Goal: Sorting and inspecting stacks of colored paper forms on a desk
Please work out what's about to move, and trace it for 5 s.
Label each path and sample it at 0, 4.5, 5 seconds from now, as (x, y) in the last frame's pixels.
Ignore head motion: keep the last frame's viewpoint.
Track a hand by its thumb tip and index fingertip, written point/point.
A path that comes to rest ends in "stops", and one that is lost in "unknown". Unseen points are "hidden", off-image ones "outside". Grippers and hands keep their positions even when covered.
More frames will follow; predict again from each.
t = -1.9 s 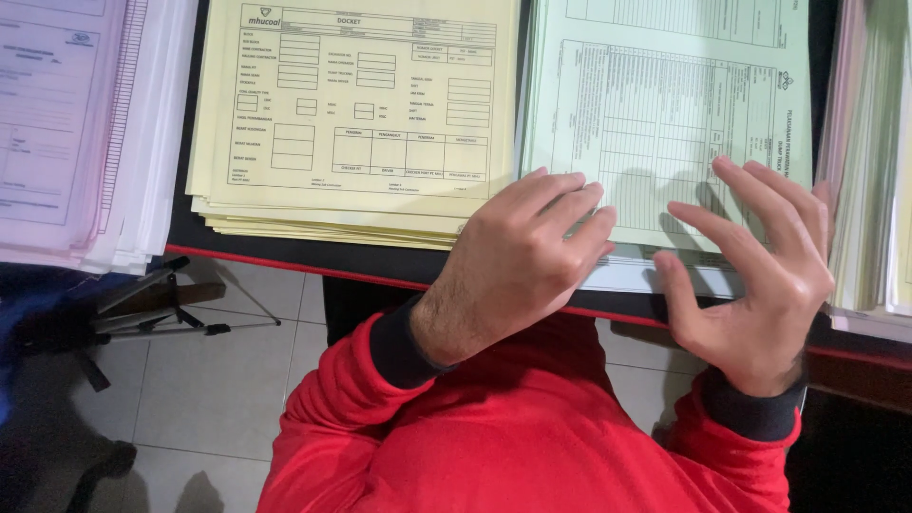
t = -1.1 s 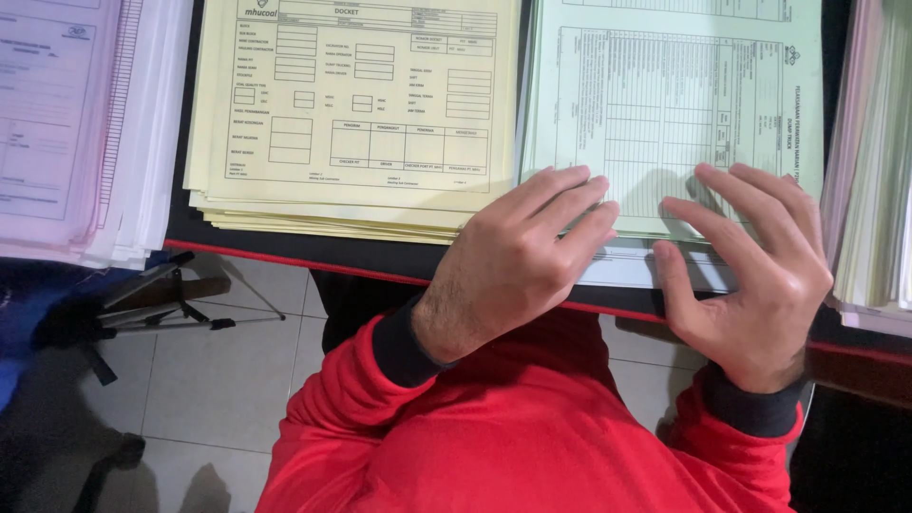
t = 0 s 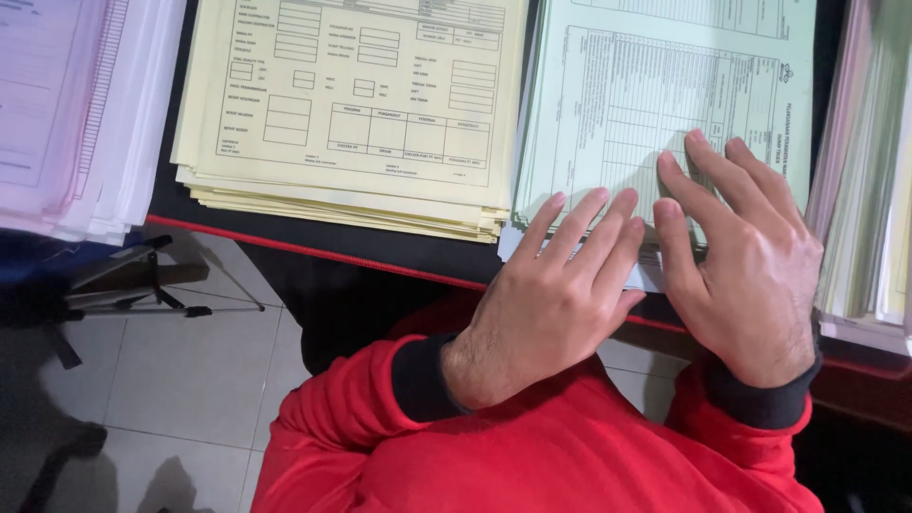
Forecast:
green dump truck checklist form: (670, 78) (659, 94) (659, 94)
left hand: (640, 288)/(639, 216) (631, 286)/(672, 218) (632, 289)/(652, 217)

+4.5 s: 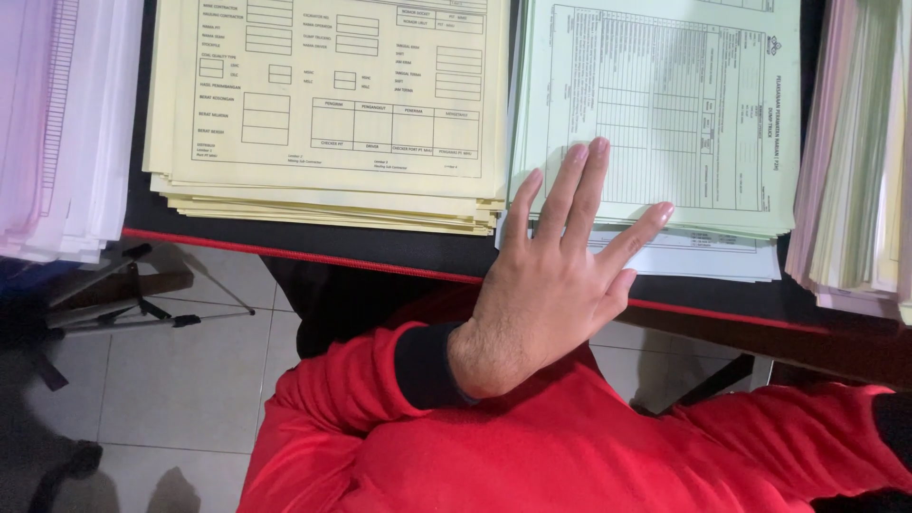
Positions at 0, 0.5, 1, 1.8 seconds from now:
pink form with wide table: hidden hidden (751, 69) (310, 110)
left hand: (633, 268)/(675, 197) (636, 270)/(655, 197) (684, 180)/(718, 175) (321, 214)/(350, 220)

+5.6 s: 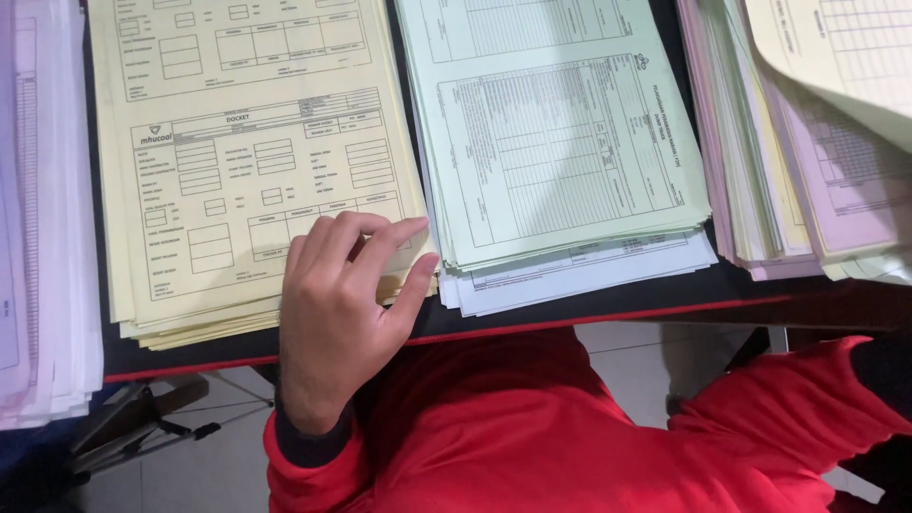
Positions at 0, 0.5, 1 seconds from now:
left hand: (431, 252)/(421, 226) (428, 255)/(411, 232) (410, 273)/(386, 261)

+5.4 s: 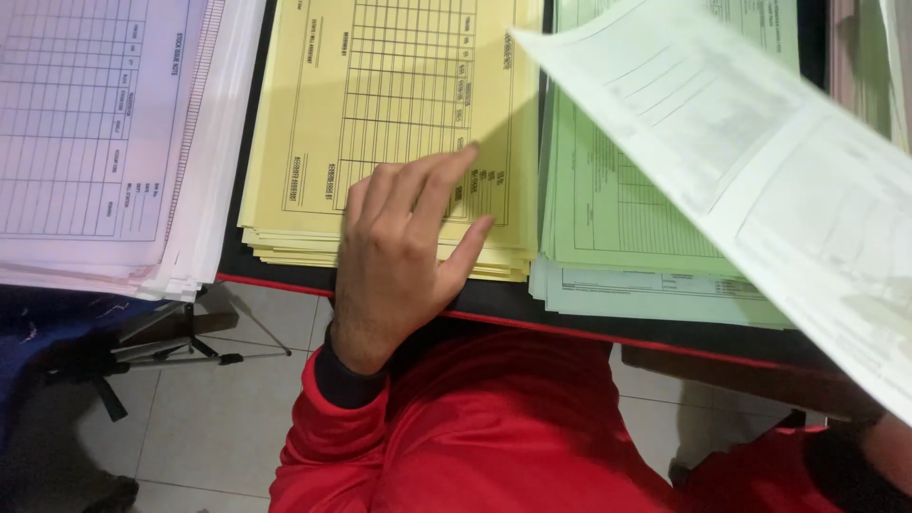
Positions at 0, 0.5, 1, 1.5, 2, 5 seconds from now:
green bulldozer checklist form: hidden (580, 241) (509, 199) (620, 200) (662, 135) (680, 125)
left hand: (490, 218)/(467, 150) (440, 247)/(403, 200) (454, 292)/(391, 235) (533, 282)/(540, 280) (630, 269)/(632, 285) (608, 265)/(663, 268)

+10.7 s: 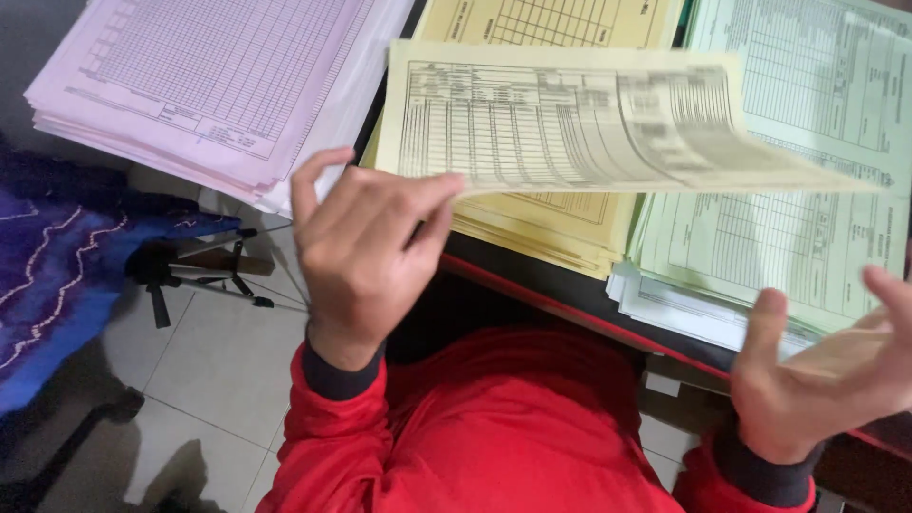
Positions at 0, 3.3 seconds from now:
yellow form with dense table: (584, 125) (563, 79)
left hand: (453, 178)/(452, 184) (586, 200)/(583, 132)

